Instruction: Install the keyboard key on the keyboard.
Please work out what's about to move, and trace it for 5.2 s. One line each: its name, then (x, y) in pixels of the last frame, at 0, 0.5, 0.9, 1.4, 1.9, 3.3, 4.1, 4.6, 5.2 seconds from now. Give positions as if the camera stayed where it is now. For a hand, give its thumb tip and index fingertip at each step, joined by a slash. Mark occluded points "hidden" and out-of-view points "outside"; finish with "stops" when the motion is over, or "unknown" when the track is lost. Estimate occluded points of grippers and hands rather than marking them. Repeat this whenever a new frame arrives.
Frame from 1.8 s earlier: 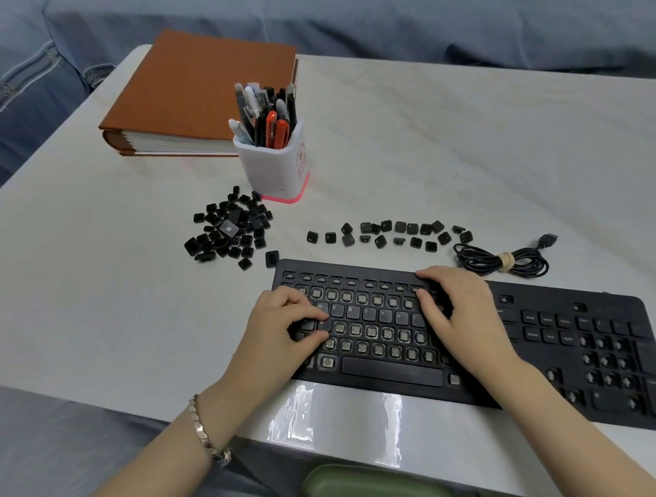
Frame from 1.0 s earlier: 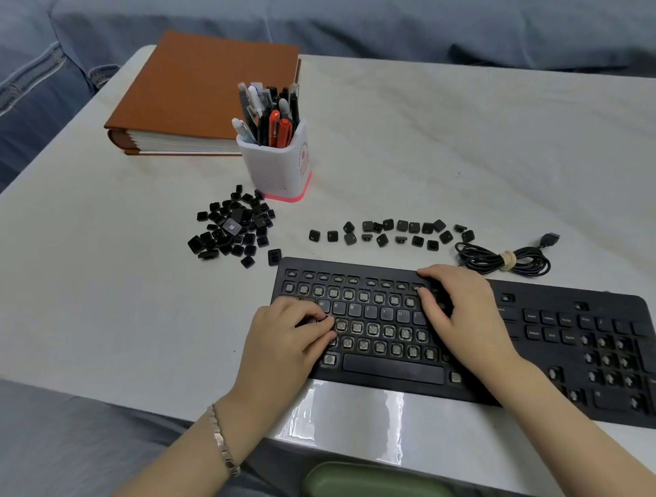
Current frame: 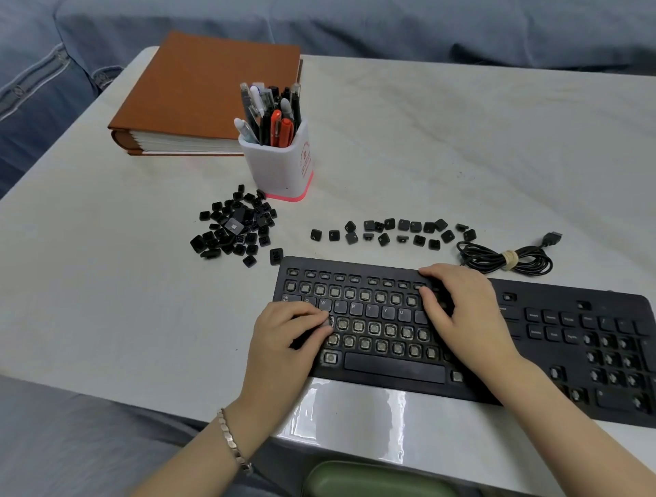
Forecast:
black keyboard: (469, 338) (469, 338) (469, 338) (469, 338) (469, 338) (469, 338) (469, 339) (463, 337) (471, 322)
black keycap: (326, 322) (327, 320) (327, 321) (327, 321) (328, 321) (328, 321) (333, 309) stops
left hand: (329, 325)/(332, 313) (330, 325)/(333, 320) (323, 323)/(333, 314) (330, 323)/(327, 321) (326, 320)/(332, 313) (325, 320)/(330, 308) (301, 310)/(303, 283) (290, 294)/(283, 269) (298, 276)/(295, 252)
right hand: (421, 288)/(417, 273) (421, 286)/(417, 273) (421, 288)/(417, 272) (421, 286)/(417, 273) (422, 287)/(417, 273) (421, 286)/(417, 272) (417, 412)/(410, 271) (407, 395)/(411, 267) (395, 332)/(400, 237)

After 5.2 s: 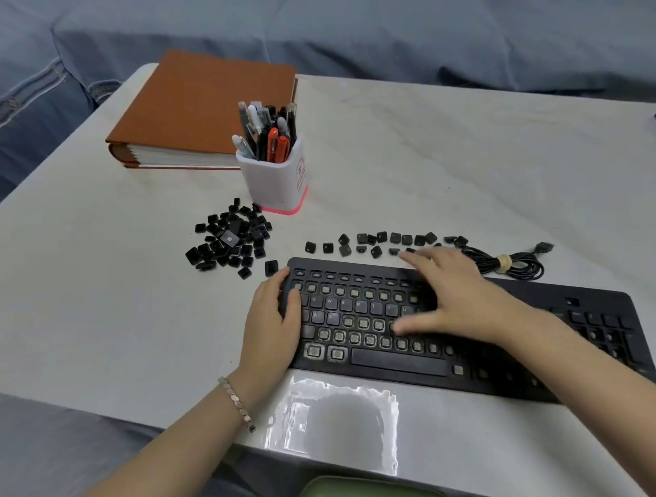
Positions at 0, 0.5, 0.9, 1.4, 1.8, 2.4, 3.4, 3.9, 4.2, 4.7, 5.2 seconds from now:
black keycap: (362, 239) (362, 239) (362, 239) (363, 233) (380, 297) (377, 309) (363, 322) stops
right hand: (388, 342)/(392, 250) (335, 233)/(331, 225) (369, 205)/(356, 212) (360, 236)/(360, 229) (379, 292)/(378, 295) (369, 319)/(367, 304) (364, 320)/(368, 319) (355, 322)/(353, 307) (356, 324)/(355, 309) stops

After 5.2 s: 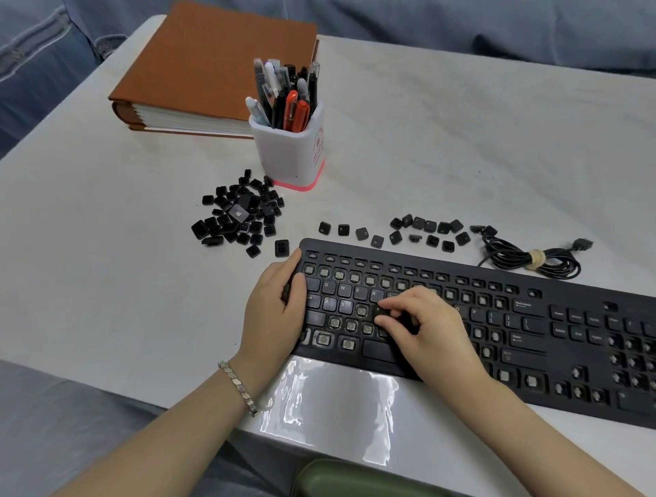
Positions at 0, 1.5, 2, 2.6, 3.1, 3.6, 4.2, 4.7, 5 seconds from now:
black keycap: hidden (401, 297) (384, 298) (364, 309) stops
black keycap: (396, 223) (396, 223) (396, 223) (396, 223) (396, 223) (396, 223) (393, 224) (435, 227) (421, 301)
right hand: (373, 314)/(371, 301) (390, 312)/(391, 277) (376, 308)/(379, 292) (357, 312)/(352, 294) (362, 318)/(364, 299) (389, 249)/(377, 240) (401, 220)/(384, 220) (430, 226)/(417, 223) (422, 297)/(411, 291)

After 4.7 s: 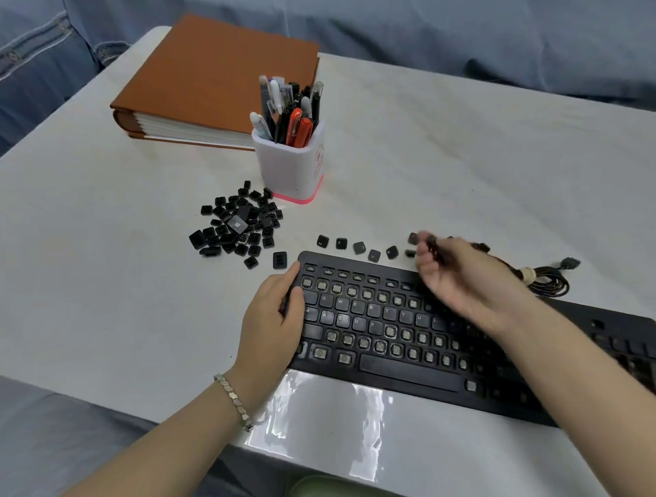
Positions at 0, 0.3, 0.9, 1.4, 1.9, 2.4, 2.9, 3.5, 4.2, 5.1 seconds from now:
black keycap: (432, 244) (418, 316) (425, 327) (407, 325) (395, 328) stops
right hand: (427, 243)/(415, 239) (418, 312)/(408, 306) (404, 335)/(409, 315) (394, 336)/(396, 311) (381, 335)/(388, 320) (381, 336)/(386, 318) (394, 327)/(394, 333) (388, 339)/(386, 327) (392, 340)/(385, 331) (401, 338)/(389, 327)

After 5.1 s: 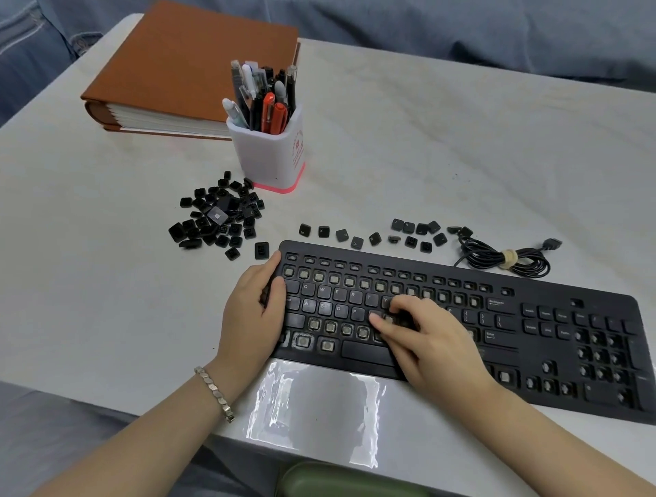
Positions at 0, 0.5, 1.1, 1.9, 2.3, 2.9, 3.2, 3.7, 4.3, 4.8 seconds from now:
black keycap: (375, 318) (396, 323) stops
black keycap: hidden hidden (441, 318) (433, 323) (414, 318) (411, 312) (403, 314) (392, 319) stops
left hand: (276, 278)/(280, 248) (280, 278)/(281, 246) (329, 292)/(320, 260) stops
right hand: (383, 323)/(372, 313) (405, 336)/(373, 327) (426, 325)/(438, 307) (406, 336)/(426, 316) (405, 328)/(398, 311) (395, 322)/(407, 304) (392, 326)/(393, 305) (389, 326)/(389, 316) (394, 329)/(388, 321) (395, 328)/(388, 318)

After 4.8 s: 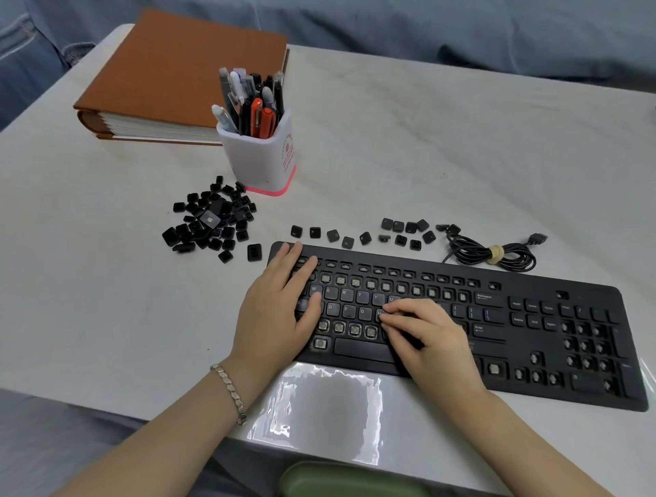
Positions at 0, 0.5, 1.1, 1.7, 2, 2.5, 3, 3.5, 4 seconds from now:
black keycap: (296, 232) (296, 232) (297, 231) (297, 218) (289, 306) (288, 317) (304, 321) stops
left hand: (316, 290)/(313, 262) (317, 289)/(313, 261) (295, 237)/(297, 220) (301, 218)/(303, 206) (295, 317)/(306, 294) (291, 327)/(301, 312) (310, 326)/(314, 317) (304, 328)/(309, 318) (297, 324)/(306, 314)
right hand: (386, 324)/(379, 315) (394, 330)/(378, 313) (438, 278)/(432, 268) (443, 279)/(435, 267) (439, 279)/(433, 265) stops

